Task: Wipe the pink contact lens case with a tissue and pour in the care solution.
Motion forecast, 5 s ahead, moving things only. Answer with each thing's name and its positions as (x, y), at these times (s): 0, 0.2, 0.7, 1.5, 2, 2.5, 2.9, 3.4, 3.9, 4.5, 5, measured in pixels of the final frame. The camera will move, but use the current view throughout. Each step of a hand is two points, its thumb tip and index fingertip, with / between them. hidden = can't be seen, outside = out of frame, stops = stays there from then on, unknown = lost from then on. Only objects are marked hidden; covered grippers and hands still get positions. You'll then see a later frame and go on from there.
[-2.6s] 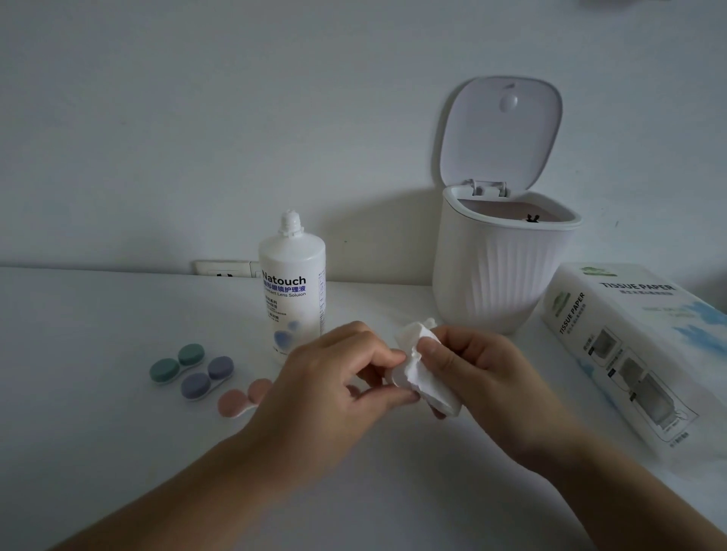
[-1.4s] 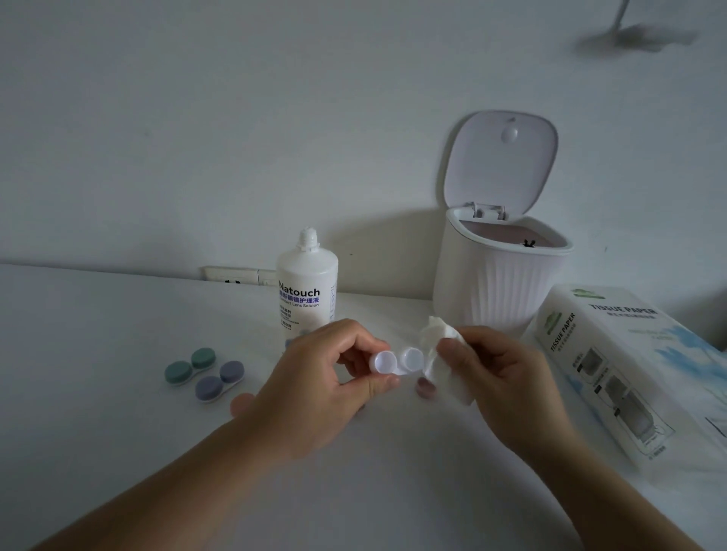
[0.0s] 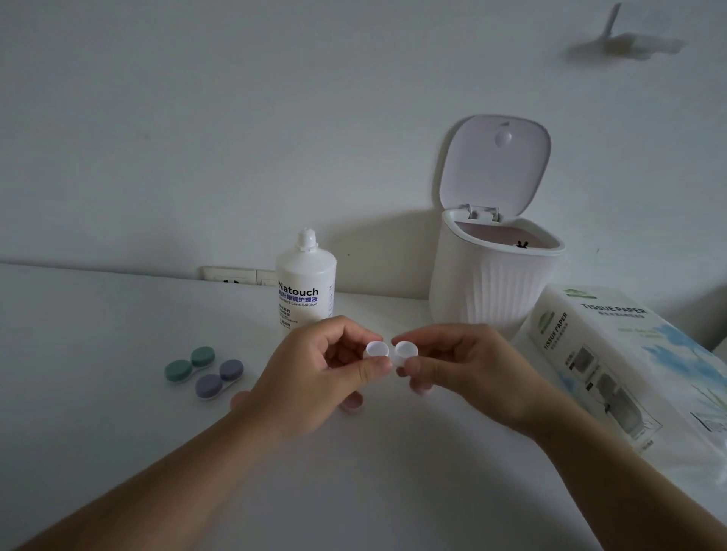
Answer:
translucent contact lens case base: (391, 352) (392, 362) (422, 351) (409, 357) (403, 360) (402, 363) (393, 372) stops
white Natouch solution bottle: (307, 291) (307, 291) (307, 291) (307, 303) (316, 301) (316, 317) stops
left hand: (387, 361)/(381, 351) (393, 368)/(383, 358) (320, 276)/(319, 285) (337, 334)/(308, 292) (338, 324)/(317, 278) (319, 348)/(318, 294) (297, 346)/(313, 292) (291, 343)/(314, 291) (293, 341)/(315, 289) (290, 335)/(313, 286) (288, 334)/(315, 285)
right hand: (406, 367)/(391, 346) (412, 375)/(395, 346) (434, 355)/(423, 348) (417, 367)/(412, 361) (414, 373)/(405, 354) (420, 386)/(405, 352) (409, 393)/(394, 365) (410, 386)/(396, 367) stops

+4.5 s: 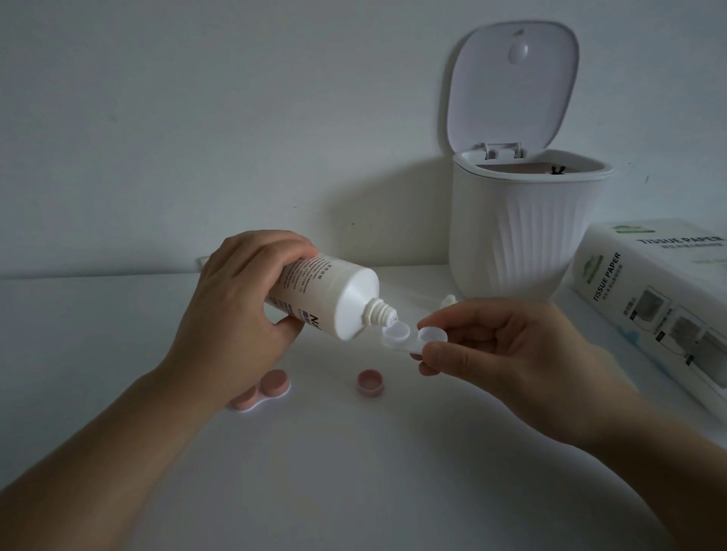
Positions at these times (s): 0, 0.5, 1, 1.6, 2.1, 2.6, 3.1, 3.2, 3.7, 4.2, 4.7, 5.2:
translucent contact lens case base: (415, 337) (414, 339) (413, 341) (413, 339) (414, 339) (416, 335) (412, 336) (410, 339) (428, 387) (430, 413) (429, 413) (403, 412)
white Natouch solution bottle: (318, 292) (319, 292) (319, 293) (318, 291) (318, 291) (316, 287) (301, 274) stops
left hand: (291, 314)/(309, 254) (289, 313)/(310, 252) (287, 314)/(310, 256) (287, 315)/(310, 255) (287, 313)/(311, 255) (289, 313)/(306, 251) (307, 310)/(291, 245) (303, 307)/(284, 244) (300, 304)/(278, 243) (304, 306)/(279, 248) stops
right hand: (431, 349)/(414, 336) (432, 353)/(416, 338) (429, 352)/(413, 335) (429, 351)/(413, 332) (430, 349)/(415, 332) (432, 345)/(417, 329) (432, 349)/(417, 331) (430, 352)/(413, 332) (444, 397)/(430, 369) (440, 415)/(426, 385) (442, 450)/(459, 428) (388, 452)/(406, 402)

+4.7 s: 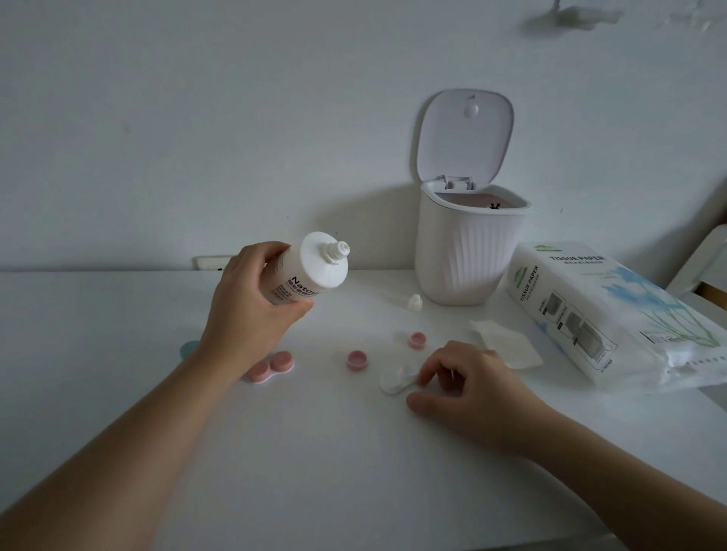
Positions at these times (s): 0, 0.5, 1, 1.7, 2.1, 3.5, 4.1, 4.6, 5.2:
translucent contact lens case base: (403, 378) (384, 378) (389, 359) (397, 334) stops
white Natouch solution bottle: (301, 272) (301, 273) (307, 280) (316, 297) (320, 301) (324, 300) (322, 300) (322, 299) (318, 291)
left hand: (305, 301)/(291, 253) (304, 303)/(292, 255) (306, 307)/(298, 259) (305, 317)/(311, 271) (298, 319)/(317, 274) (290, 318)/(315, 274) (289, 319)/(316, 276) (289, 318)/(316, 274) (307, 315)/(312, 265)
right hand: (413, 401)/(424, 389) (375, 404)/(385, 373) (394, 370)/(395, 359) (407, 341)/(400, 333) stops

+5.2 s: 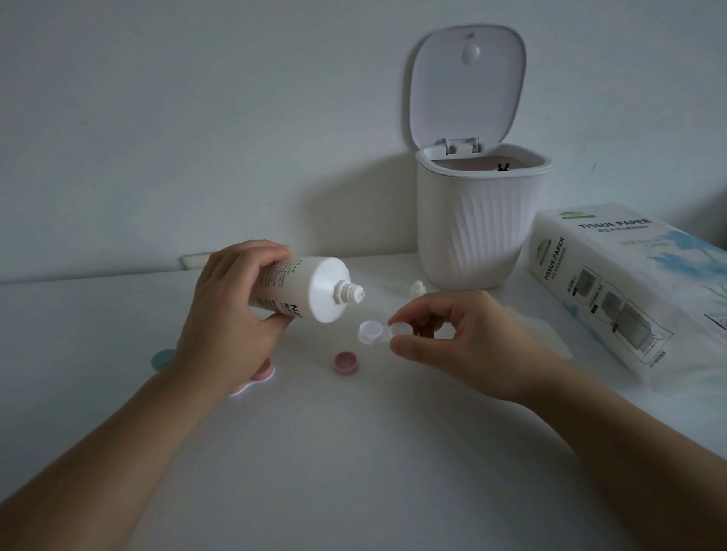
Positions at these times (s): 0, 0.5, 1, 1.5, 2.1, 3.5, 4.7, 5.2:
translucent contact lens case base: (385, 333) (389, 332) (393, 326) (390, 328) (372, 343) (368, 342) (368, 336) (367, 336)
white Natouch solution bottle: (296, 286) (270, 269) (259, 269) (251, 260) stops
left hand: (290, 314)/(286, 256) (295, 297)/(258, 252) (287, 285)/(252, 253) (341, 320)/(328, 276) (373, 362)/(370, 336) (363, 356)/(363, 333) (366, 350)/(365, 328) (364, 348)/(363, 329)
right hand: (394, 341)/(393, 333) (397, 343)/(394, 330) (400, 335)/(396, 319) (399, 338)/(394, 323) (396, 343)/(384, 319) (388, 340)/(387, 318) (384, 343)/(370, 318) (385, 340)/(372, 320)

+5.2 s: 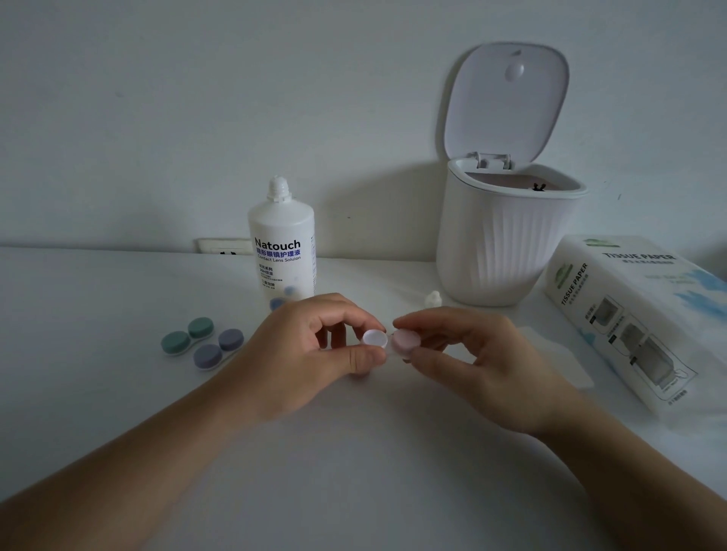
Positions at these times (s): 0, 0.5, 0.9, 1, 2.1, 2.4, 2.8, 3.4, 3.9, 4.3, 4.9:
pink lens case cap: (360, 374) (360, 374) (360, 374) (360, 374) (360, 374) (360, 374) (360, 374) (359, 365) (367, 321) (381, 339) (383, 344)
left hand: (387, 354)/(385, 335) (386, 354)/(384, 335) (385, 349)/(383, 332) (384, 350)/(384, 333) (384, 350)/(384, 332) (387, 350)/(384, 333) (389, 357)/(387, 336) (373, 374)/(380, 366) (382, 333)/(362, 315) (391, 355)/(376, 328) (384, 355)/(386, 337)
right hand: (408, 348)/(395, 326) (406, 353)/(391, 331) (411, 348)/(393, 315) (404, 346)/(395, 332) (399, 354)/(389, 322) (394, 361)/(394, 328) (397, 352)/(394, 344) (408, 352)/(407, 342) (405, 356)/(404, 348) stops

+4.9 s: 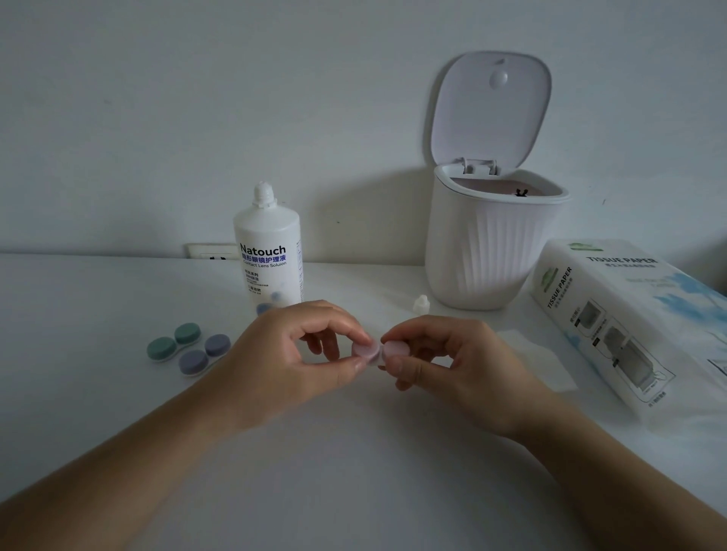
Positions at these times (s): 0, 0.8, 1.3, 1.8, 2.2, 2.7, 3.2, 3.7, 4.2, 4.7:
translucent contact lens case base: (381, 354) (378, 357) (377, 358) (377, 359) (376, 360) (375, 362) (373, 372) (373, 375) (357, 367) (265, 395)
pink lens case cap: (395, 350) (394, 352) (392, 354) (393, 355) (392, 354) (391, 357) (389, 367) (388, 370) (370, 360) (276, 386)
pink lens case cap: (366, 349) (363, 351) (362, 353) (361, 354) (360, 355) (359, 358) (357, 367) (357, 369) (342, 364) (251, 395)
left hand: (367, 359)/(370, 342) (373, 371)/(361, 330) (371, 368)/(356, 347) (368, 367)/(372, 356) (366, 369)/(365, 360) (374, 375)/(358, 363) (369, 384)/(363, 369) (367, 385)/(363, 368) (354, 382)/(344, 364) (263, 412)/(253, 401)
right hand: (386, 364)/(384, 349) (385, 365)/(382, 350) (384, 367)/(380, 350) (385, 367)/(378, 353) (384, 368)/(377, 352) (383, 369)/(378, 352) (382, 379)/(374, 368) (385, 382)/(373, 369) (385, 374)/(377, 346) (411, 309)/(425, 290)

